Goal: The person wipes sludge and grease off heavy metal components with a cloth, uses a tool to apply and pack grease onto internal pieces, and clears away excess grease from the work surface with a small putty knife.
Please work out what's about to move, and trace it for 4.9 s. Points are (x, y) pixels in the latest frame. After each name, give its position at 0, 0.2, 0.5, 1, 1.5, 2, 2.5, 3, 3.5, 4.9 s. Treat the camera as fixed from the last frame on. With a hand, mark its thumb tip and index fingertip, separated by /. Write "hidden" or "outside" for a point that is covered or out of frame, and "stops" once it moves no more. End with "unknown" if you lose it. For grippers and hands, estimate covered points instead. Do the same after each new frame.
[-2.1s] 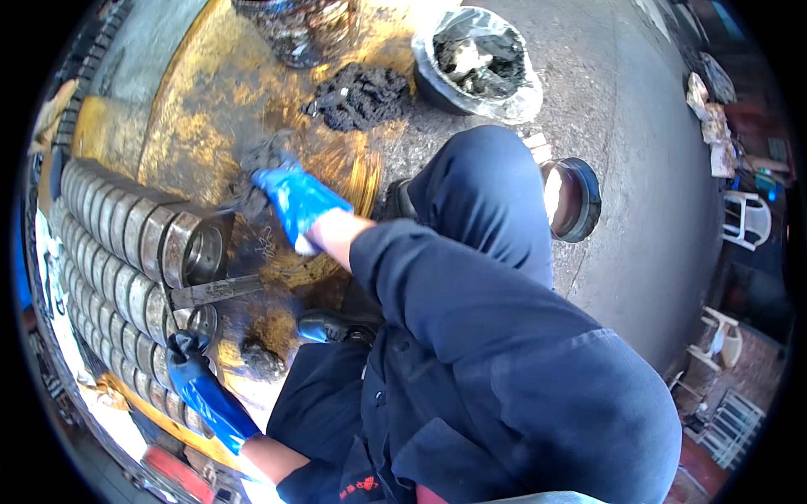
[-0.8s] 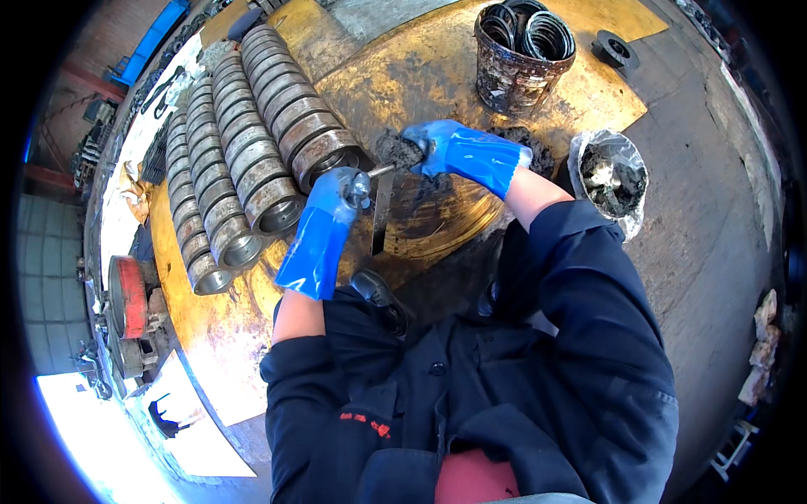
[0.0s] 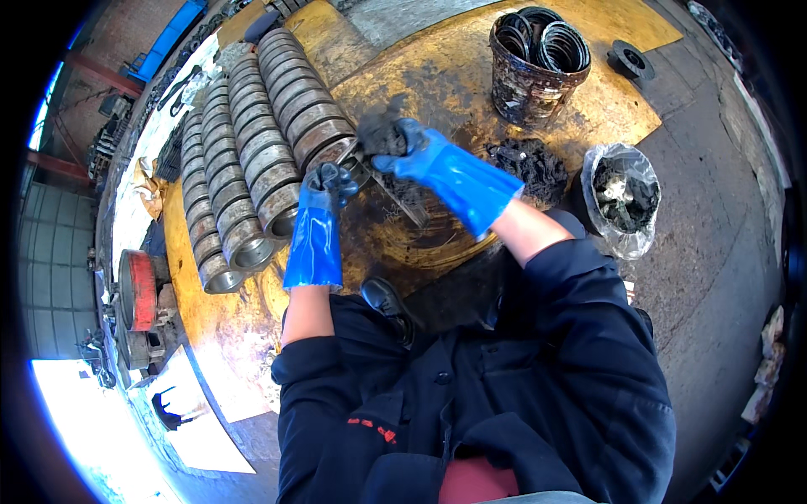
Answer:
steel T-shaped depth gauge: (393, 193) (380, 187) (416, 204) (419, 205) (355, 167) (370, 161) (363, 163) (385, 165) (375, 182) (363, 127)
dark stringy wiping rag: (382, 134) (393, 163) (388, 170) (389, 164) (447, 155) (399, 178) (395, 181) (412, 202) (429, 213) (392, 168)
left hand: (328, 166)/(340, 177) (314, 167)/(333, 176) (325, 176)/(343, 180) (339, 172)/(350, 182) (310, 168)/(315, 187) (365, 180)/(366, 191) (353, 177)/(357, 193) (345, 185)/(355, 202) (313, 177)/(332, 189) (314, 156)/(337, 184)
right hand: (376, 166)/(385, 135) (374, 165)/(377, 156) (376, 174)/(371, 165) (384, 189)/(374, 182) (421, 129)/(420, 138) (397, 157)/(386, 140) (388, 178)/(378, 140) (387, 195)/(370, 187) (396, 215)/(397, 191) (396, 112)/(382, 116)

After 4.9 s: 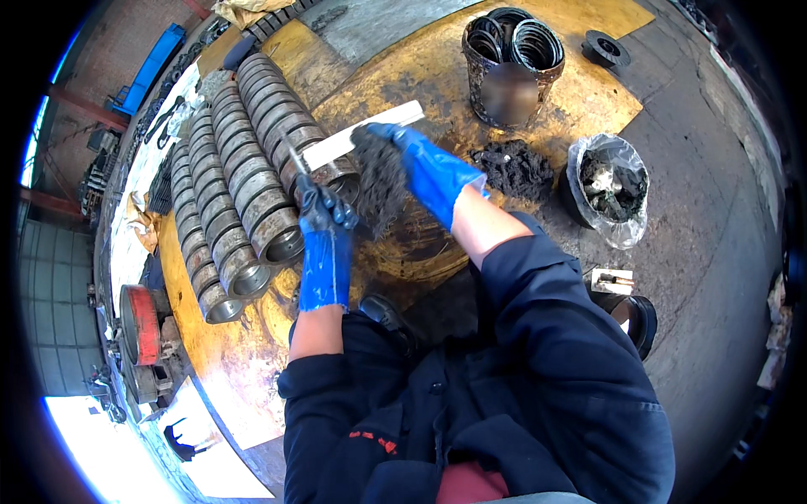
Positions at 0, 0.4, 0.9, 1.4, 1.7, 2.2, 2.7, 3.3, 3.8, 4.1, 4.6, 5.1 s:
steel T-shaped depth gauge: (347, 141) (345, 144) (345, 147) (368, 151) (371, 207) (328, 198) (327, 193) (310, 191) (346, 304) (368, 359) (398, 424) (389, 393)
dark stringy wiping rag: (380, 180) (431, 140) (401, 190) (429, 177) (422, 206) (396, 183) (412, 195) (343, 174) (416, 185) (435, 184) (447, 190) (432, 193)
left hand: (301, 175)/(326, 201) (291, 187)/(312, 211) (351, 194)/(351, 202) (361, 200)/(335, 176) (347, 211)/(349, 182) (322, 208)/(314, 195) (323, 203)/(308, 195) (306, 165)/(326, 162) (189, 280)/(197, 283) (341, 420)/(342, 428) (406, 424)/(399, 429) (319, 417)/(325, 416)
right hand: (378, 123)/(365, 128) (433, 99)/(423, 105) (371, 149)/(367, 146) (397, 161)/(393, 153) (387, 202)/(380, 197) (368, 155)/(371, 144) (389, 191)/(396, 178) (342, 194)/(331, 164) (387, 168)/(381, 155) (408, 157)/(406, 148) (427, 163)/(422, 154) (398, 174)/(401, 162)

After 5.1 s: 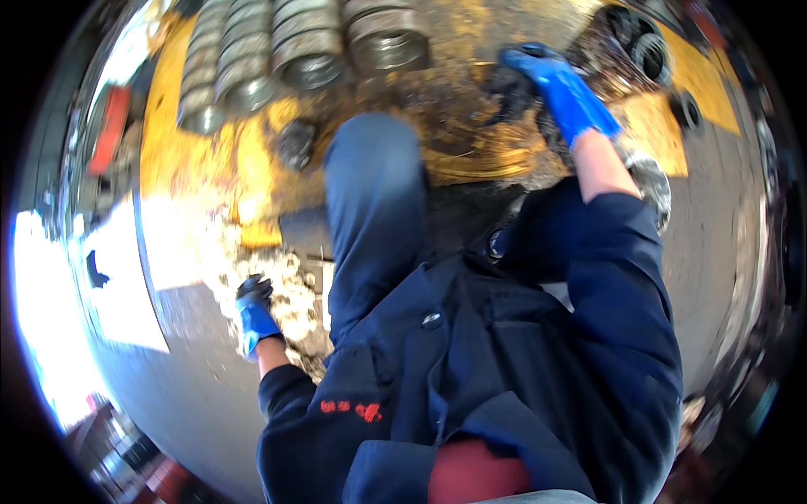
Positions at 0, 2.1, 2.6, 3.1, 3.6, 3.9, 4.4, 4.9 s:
dark stringy wiping rag: (509, 91) (366, 34) (410, 16) (453, 2) (399, 17) (354, 12) (430, 21) outside
steel hammer: hidden (529, 298) (662, 105) outside (451, 7) (462, 13) outside (484, 21)
left hand: (243, 278)/(249, 280) (388, 36)/(382, 16) outside outside (400, 3)/(422, 2) (336, 1)/outside outside outside
right hand: (492, 52)/(495, 47) (550, 281)/(553, 282) (677, 132)/(682, 125) (480, 22)/(489, 4) (444, 44)/(467, 23) (467, 54)/(478, 31) (483, 1)/(467, 11) (512, 34)/(500, 45)

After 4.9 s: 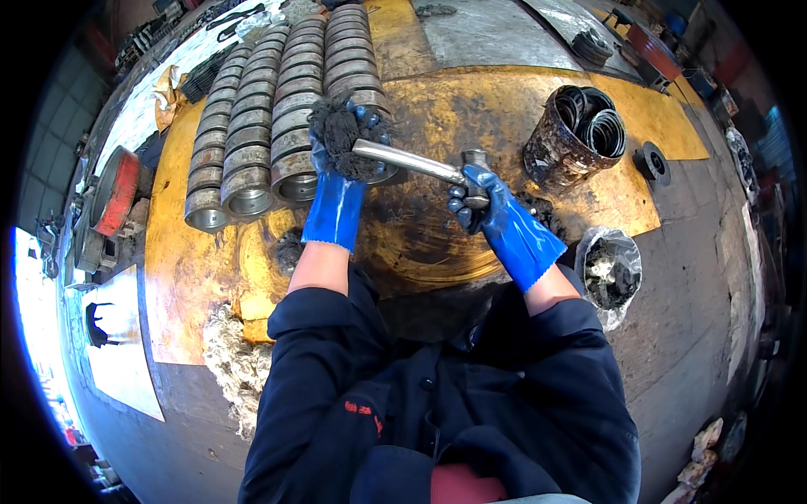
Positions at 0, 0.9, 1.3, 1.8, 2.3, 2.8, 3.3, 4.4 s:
dark stringy wiping rag: (340, 135) (366, 145) (361, 58) (332, 24) (324, 47) (352, 61) (379, 76) (638, 262)
steel hammer: (435, 168) (434, 156) (347, 213) (269, 328) (297, 427) stops
left hand: (320, 109)/(348, 104) (364, 129)/(360, 122) (380, 141)/(374, 135) (373, 131)/(368, 128) (335, 88)/(330, 89) (372, 143)/(363, 143) (374, 172)/(364, 173) (351, 427)/(342, 424)
right hand: (466, 164)/(458, 175) (452, 166)/(456, 141) (410, 142)/(412, 135) (271, 314)/(263, 302) (453, 90)/(447, 91) (586, 121)/(577, 123) (492, 110)/(486, 112) (541, 222)/(543, 216)

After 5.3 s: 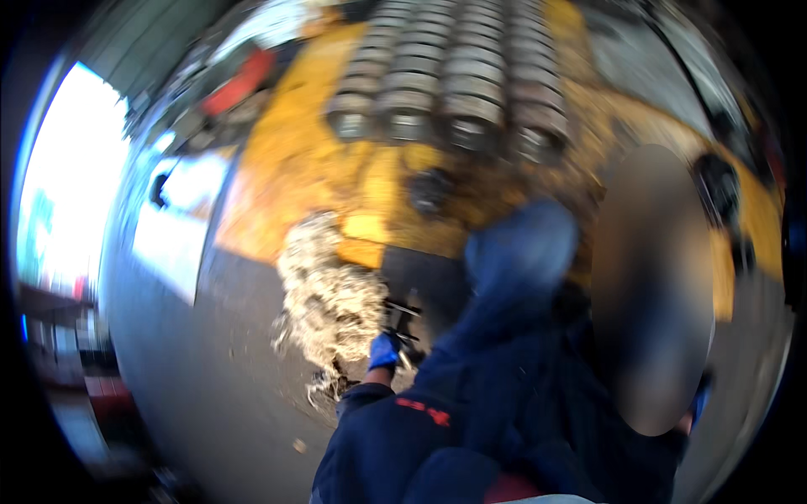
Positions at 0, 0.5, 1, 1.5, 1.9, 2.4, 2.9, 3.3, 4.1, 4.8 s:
dark stringy wiping rag: (685, 390) (665, 418) (621, 392) (633, 395) (630, 391) (724, 378) (657, 221) (629, 207) (687, 313) (602, 383)
flat trowel with wooden handle: hidden (621, 398) (621, 398) (610, 391) (609, 394) (730, 387) (635, 187) (609, 159) (577, 135) (560, 120)
left hand: (393, 335)/(391, 338) (348, 253)/(345, 265) (397, 119)/(392, 121) (377, 105)/(371, 102) (394, 90)/(386, 88) (531, 99)/(522, 93) (611, 188)/(594, 194) (616, 188)/(611, 197) (573, 126)/(581, 142) (576, 117)/(567, 133)
right hand: (707, 346)/(701, 340) (671, 422)/(670, 414) (630, 393)/(627, 385) (637, 407)/(636, 407) (632, 404)/(632, 404) (715, 361)/(717, 357) (659, 218)/(650, 186) (617, 184)/(619, 180) (678, 321)/(681, 311) (631, 303)/(658, 290)

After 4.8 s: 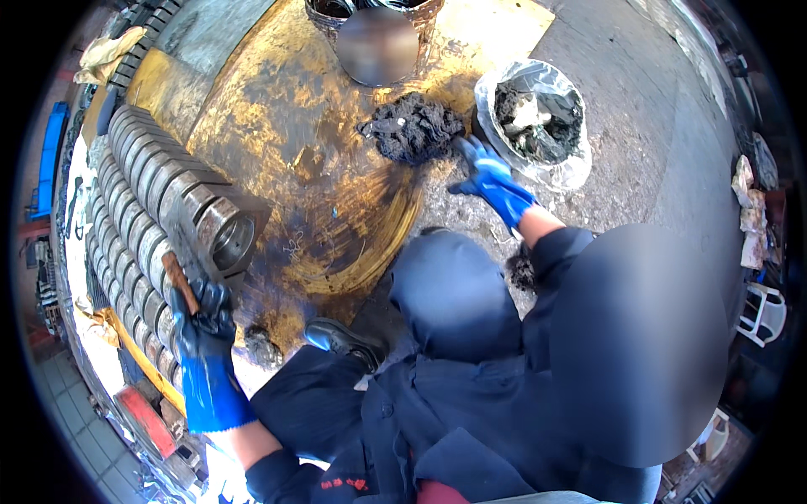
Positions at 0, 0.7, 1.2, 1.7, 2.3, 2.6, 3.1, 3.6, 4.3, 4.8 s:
flat trowel with wooden handle: (187, 266) (188, 285) (191, 267) (208, 248) (352, 130) (391, 127) (475, 132) (473, 122) (423, 116) (419, 99)
clump of black grease-soaked waste: (412, 129) (400, 124) (436, 120) (550, 86) (533, 118) stops
left hand: (175, 287)/(193, 304) (174, 319)/(190, 309) (177, 289)/(193, 305) (201, 277)/(221, 276) (373, 162)/(374, 169) (360, 191)/(360, 196) (251, 280)/(266, 277) (211, 321)/(220, 315) (215, 309)/(224, 304) (218, 305)/(225, 300)
right hand: (454, 190)/(462, 138) (417, 132)/(414, 106) (448, 105)/(446, 90) (556, 96)/(579, 68) (354, 156)/(345, 166) (389, 146)/(384, 147) (466, 152)/(478, 152) (461, 141)/(472, 143) (412, 137)/(416, 135) (413, 110)/(429, 119)

